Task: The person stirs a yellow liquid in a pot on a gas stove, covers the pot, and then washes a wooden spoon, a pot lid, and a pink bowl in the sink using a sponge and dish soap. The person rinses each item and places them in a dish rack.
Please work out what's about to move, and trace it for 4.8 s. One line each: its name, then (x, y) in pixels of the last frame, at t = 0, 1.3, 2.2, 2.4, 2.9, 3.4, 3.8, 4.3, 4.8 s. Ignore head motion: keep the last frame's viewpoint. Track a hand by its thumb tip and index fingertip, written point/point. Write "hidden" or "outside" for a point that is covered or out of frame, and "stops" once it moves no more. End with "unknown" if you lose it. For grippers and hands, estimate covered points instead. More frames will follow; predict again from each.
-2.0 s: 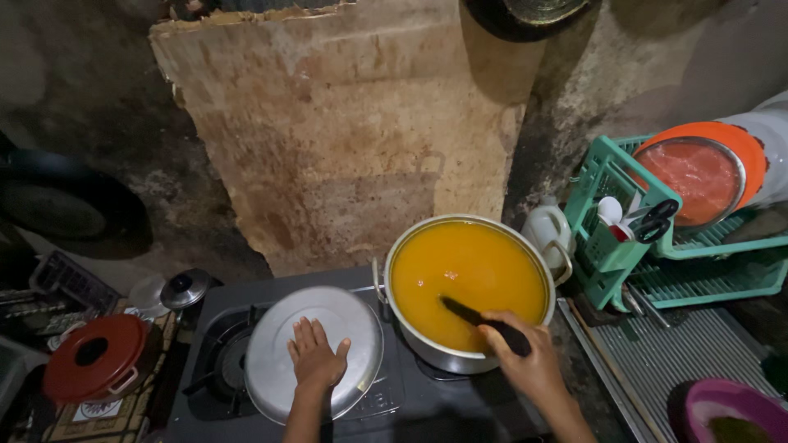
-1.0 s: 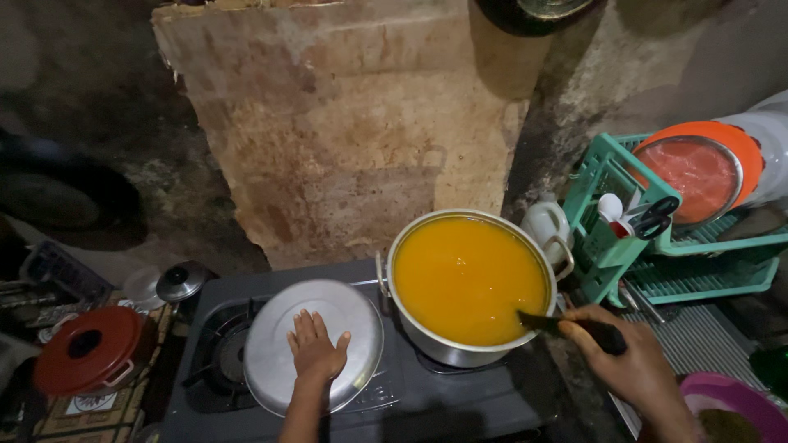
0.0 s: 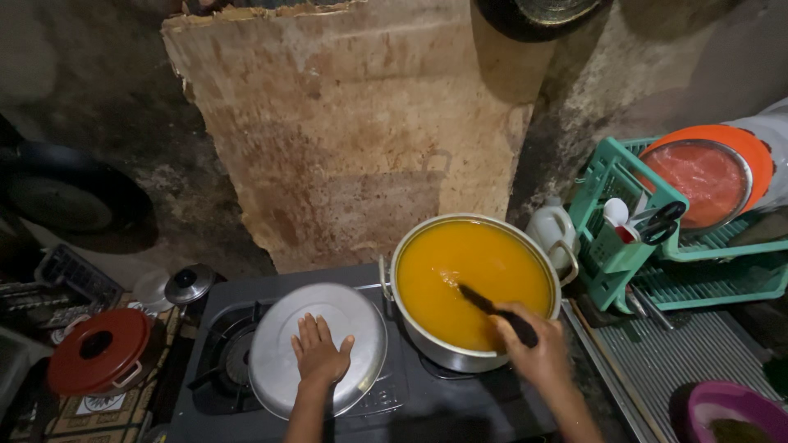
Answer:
long dark wooden spoon: (492, 311) (513, 342) (536, 312) (549, 317) (533, 338) (473, 317) (509, 299) (558, 312) (510, 328)
right hand: (495, 320)/(500, 306) (522, 346)/(521, 340) (532, 322)/(537, 306) (546, 326)/(551, 312) (539, 340)/(540, 335) (475, 327)/(479, 315) (509, 305)/(514, 291) (560, 318)/(562, 301) (519, 339)/(516, 325)

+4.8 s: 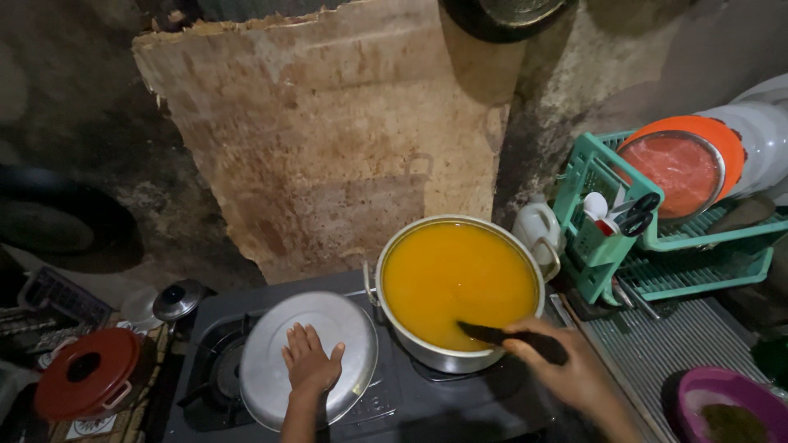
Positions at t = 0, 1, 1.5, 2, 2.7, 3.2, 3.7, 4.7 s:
long dark wooden spoon: (502, 337) (549, 329) (501, 349) (458, 326) (540, 323) (508, 345) (460, 328) (530, 339)
left hand: (341, 344)/(305, 325) (349, 353)/(315, 331) (352, 358)/(319, 335) (351, 360)/(318, 337) (349, 358)/(316, 335) (348, 357)/(316, 333) stops
right hand: (511, 348)/(508, 334) (548, 339)/(553, 325) (508, 354)/(509, 341) (463, 335)/(467, 325) (541, 329)/(546, 317) (518, 354)/(515, 341) (463, 342)/(467, 326) (535, 346)/(538, 335)

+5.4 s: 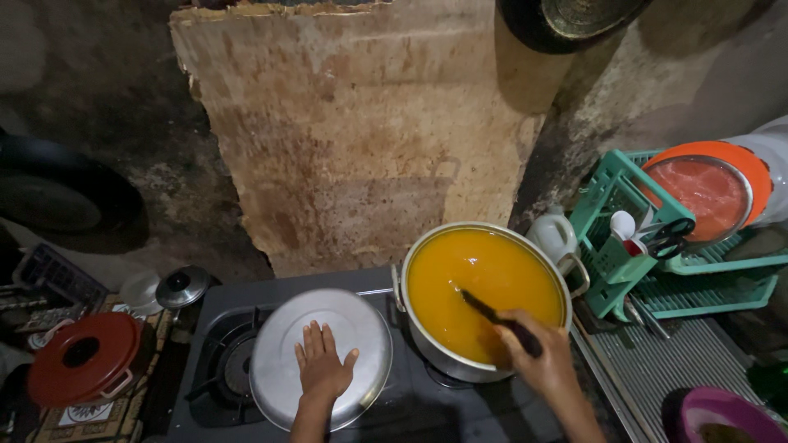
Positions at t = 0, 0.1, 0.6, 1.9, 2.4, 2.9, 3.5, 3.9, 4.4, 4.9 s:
long dark wooden spoon: (495, 317) (514, 311) (574, 327) (514, 310) (577, 328) (553, 351) (495, 320) (540, 310) (571, 331) (518, 343)
right hand: (500, 331)/(505, 315) (517, 317)/(522, 304) (573, 333)/(581, 322) (518, 321)/(523, 308) (576, 332)/(584, 319) (567, 353)/(559, 344) (502, 331)/(505, 319) (545, 318)/(548, 307) (572, 334)/(576, 318) (533, 346)/(529, 339)

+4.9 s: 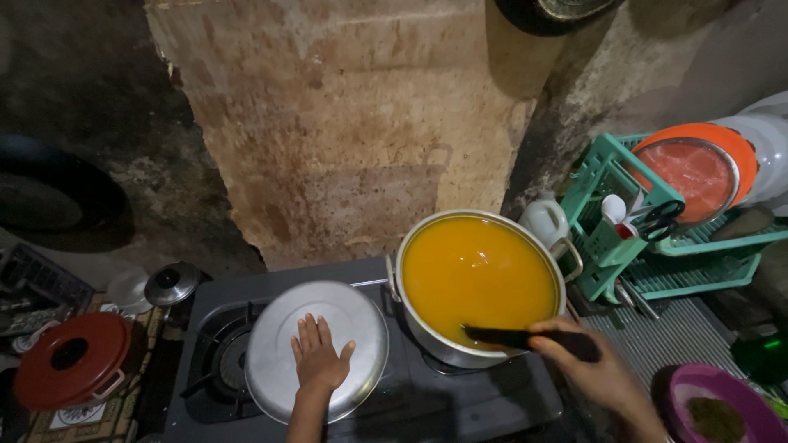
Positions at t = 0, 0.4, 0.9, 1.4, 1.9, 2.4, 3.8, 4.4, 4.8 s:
long dark wooden spoon: (522, 340) (494, 313) (550, 306) (571, 327) (513, 337) (503, 302) (510, 330) (526, 321) (523, 295)
right hand: (537, 342)/(532, 335) (500, 324)/(503, 311) (552, 314)/(554, 299) (573, 331)/(576, 316) (531, 342)/(525, 334) (510, 311)/(515, 300) (527, 335)/(524, 324) (544, 314)/(541, 315) (532, 305)/(534, 294)

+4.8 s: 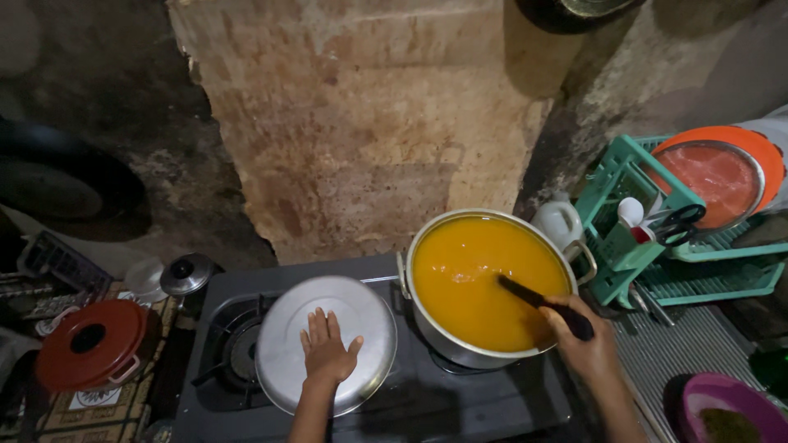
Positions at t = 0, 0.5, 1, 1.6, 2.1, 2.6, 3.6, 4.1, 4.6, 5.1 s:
long dark wooden spoon: (539, 302) (579, 322) (548, 346) (516, 313) (576, 319) (570, 336) (537, 301) (555, 308) (564, 320) (667, 304)
aluminium pot lid with black knob: (326, 346) (326, 346) (326, 346) (326, 346) (326, 346) (333, 334) (324, 316) (316, 300) (365, 285) (460, 267)
left hand: (360, 339)/(329, 312) (361, 349)/(334, 314) (357, 336)/(335, 310) (354, 338)/(333, 312) (351, 336)/(333, 306) (336, 329)/(339, 324) (315, 317)/(325, 299) (303, 307)/(323, 280) (349, 286)/(371, 260) (456, 261)/(467, 256)
right hand: (548, 312)/(550, 301) (586, 338)/(587, 324) (566, 353)/(562, 343) (522, 322)/(526, 310) (574, 325)/(582, 311) (574, 341)/(572, 331) (561, 354)/(567, 337) (576, 368)/(585, 352) (585, 378)/(591, 361) (764, 419)/(733, 395)

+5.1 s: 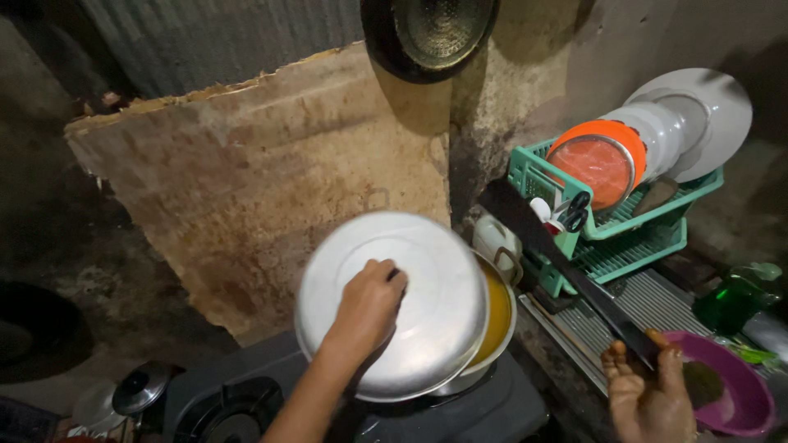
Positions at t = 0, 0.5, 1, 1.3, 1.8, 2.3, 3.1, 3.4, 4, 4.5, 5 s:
long dark wooden spoon: (575, 278) (582, 287) (571, 286) (541, 291) (487, 293) (468, 308) (487, 307) stops
aluminium pot lid with black knob: (392, 302) (437, 293) (433, 303) (434, 304) (443, 312) stops
left hand: (391, 295)/(399, 287) (438, 282)/(442, 283) (431, 294)/(439, 290) (430, 294)/(438, 291) (440, 303)/(446, 291) (413, 364)/(403, 338) outside outside outside outside outside
right hand: (678, 351)/(651, 339) (688, 366)/(660, 355) (673, 358)/(645, 342) (645, 354)/(608, 334) (557, 335)/(538, 325) (544, 365)/(533, 363) outside/(538, 412) outside/(534, 412) (511, 440)/(518, 408) outside/(510, 419) outside/(502, 419)

